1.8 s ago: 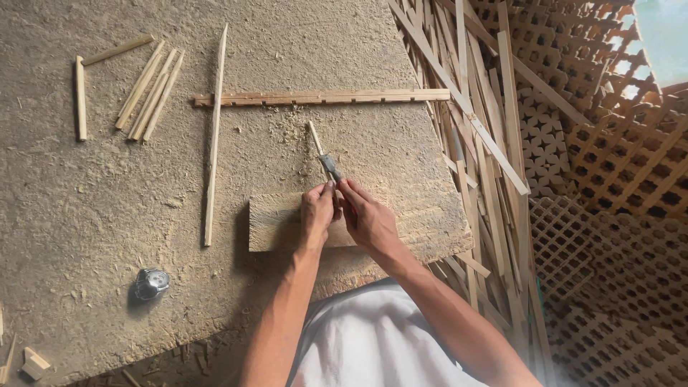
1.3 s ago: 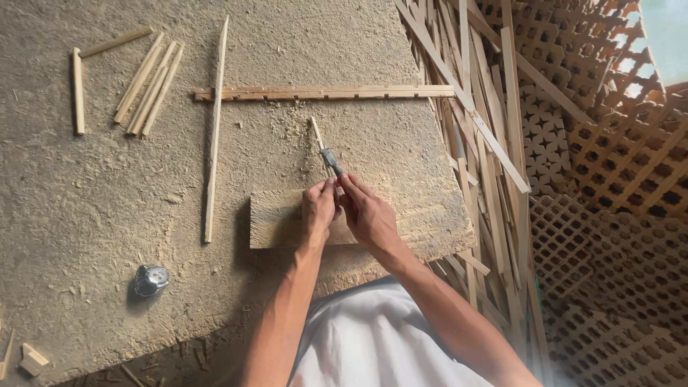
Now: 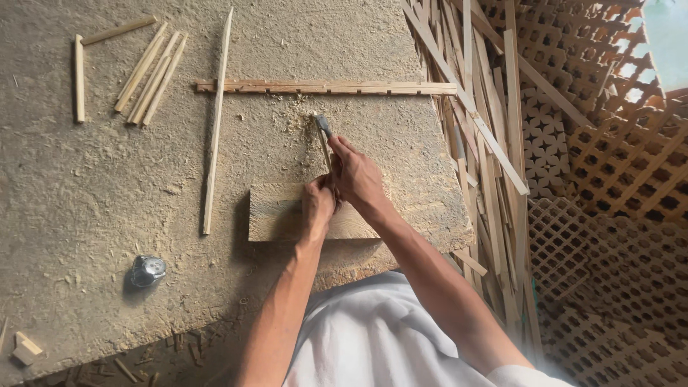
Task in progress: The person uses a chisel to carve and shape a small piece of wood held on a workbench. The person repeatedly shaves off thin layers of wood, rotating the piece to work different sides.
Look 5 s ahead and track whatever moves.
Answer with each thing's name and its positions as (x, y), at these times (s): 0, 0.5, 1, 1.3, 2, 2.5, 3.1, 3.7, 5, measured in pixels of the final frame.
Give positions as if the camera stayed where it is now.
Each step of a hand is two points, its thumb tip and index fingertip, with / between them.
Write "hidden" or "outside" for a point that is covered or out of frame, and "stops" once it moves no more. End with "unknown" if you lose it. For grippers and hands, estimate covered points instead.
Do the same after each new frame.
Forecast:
red-handled chisel: (330, 137) (341, 163) (340, 160) (337, 153) (340, 162) (337, 152) (331, 148) (328, 136) (324, 153)
right hand: (331, 159)/(325, 141) (346, 191)/(339, 170) (345, 187)/(337, 166) (341, 179)/(334, 157) (345, 187)/(337, 167) (341, 179)/(335, 157) (337, 176)/(328, 154) (333, 160)/(325, 139) (327, 181)/(321, 156)

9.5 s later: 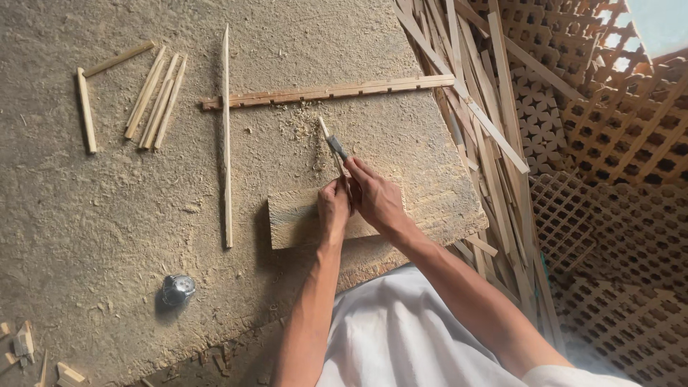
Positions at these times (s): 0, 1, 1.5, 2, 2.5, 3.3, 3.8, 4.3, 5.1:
red-handled chisel: (344, 158) (349, 164) (346, 159) (347, 158) (346, 161) (342, 153) (345, 151) (344, 159) (345, 144)
right hand: (352, 182)/(342, 162) (358, 188)/(348, 168) (353, 183)/(345, 163) (354, 180)/(346, 161) (349, 182)/(345, 163) (348, 179)/(340, 158) (348, 176)/(340, 154) (348, 183)/(340, 163) (349, 170)/(341, 147)

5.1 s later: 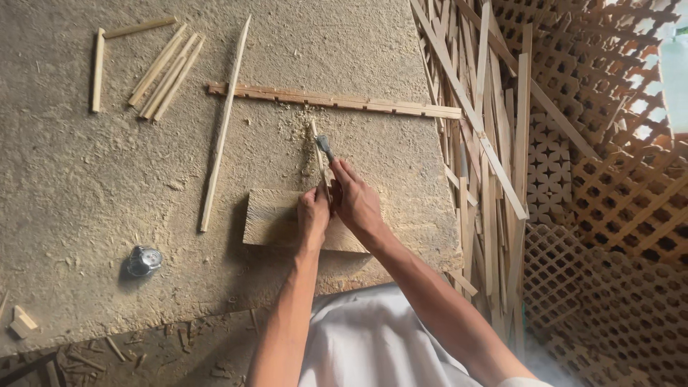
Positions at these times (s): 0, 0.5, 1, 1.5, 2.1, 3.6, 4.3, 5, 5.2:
red-handled chisel: (332, 158) (329, 160) (328, 162) (333, 180) (332, 174) (325, 167) (322, 148) (324, 161) (324, 164)
right hand: (331, 184)/(328, 161) (331, 186)/(326, 164) (328, 188)/(325, 162) (329, 212)/(335, 183) (332, 196)/(333, 173) (324, 194)/(324, 167) (322, 177)/(320, 151) (321, 187)/(320, 164) (322, 191)/(321, 166)

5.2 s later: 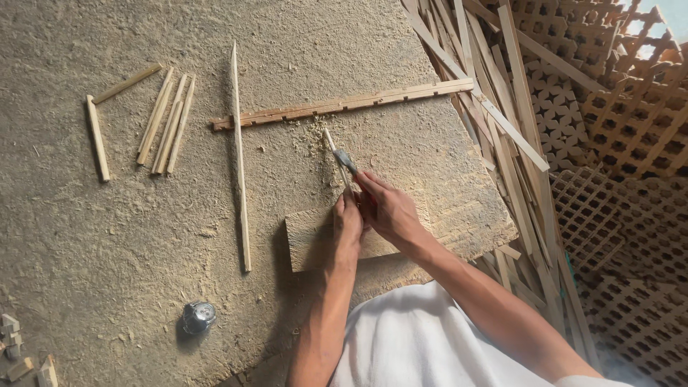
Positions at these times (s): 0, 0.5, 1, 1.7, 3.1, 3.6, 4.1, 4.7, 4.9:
red-handled chisel: (355, 171) (348, 162) (351, 171) (352, 166) (351, 162) (346, 155) (349, 165) (353, 172) (344, 159)
left hand: (345, 188)/(361, 200) (343, 188)/(359, 199) (348, 191)/(357, 189) (346, 191)/(346, 177) (347, 188)/(348, 176) (344, 190)/(348, 176) (353, 187)/(351, 174) (350, 189)/(355, 177) (344, 194)/(348, 178)
right hand: (361, 199)/(352, 173) (354, 192)/(347, 166) (361, 200)/(348, 173) (359, 194)/(351, 171) (359, 189)/(349, 166) (353, 180)/(344, 157) (357, 188)/(347, 168) (359, 200)/(349, 177) (352, 186)/(343, 162)

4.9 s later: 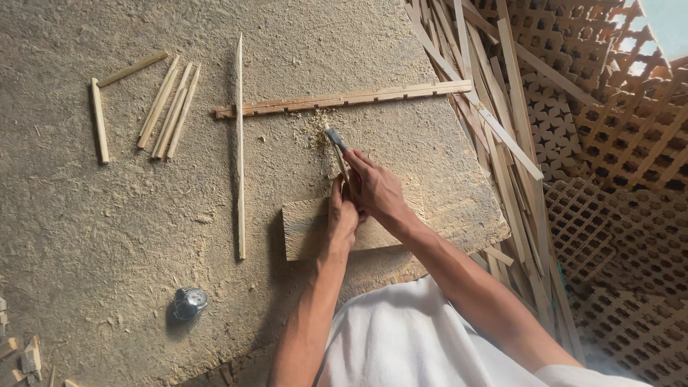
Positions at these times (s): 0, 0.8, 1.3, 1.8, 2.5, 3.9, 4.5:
red-handled chisel: (344, 149) (349, 162) (347, 157) (344, 140) (345, 148) (367, 191) (369, 178)
left hand: (343, 185)/(347, 170) (340, 183)/(346, 173) (346, 180)/(352, 172) (341, 177)/(352, 189) (343, 183)/(347, 169) (351, 188)/(345, 172) (357, 190)/(350, 172)
right hand: (350, 176)/(343, 153) (353, 187)/(345, 164) (353, 180)/(345, 159) (351, 161)/(338, 143) (350, 174)/(342, 150) (378, 222)/(378, 193) (377, 207)/(370, 179)

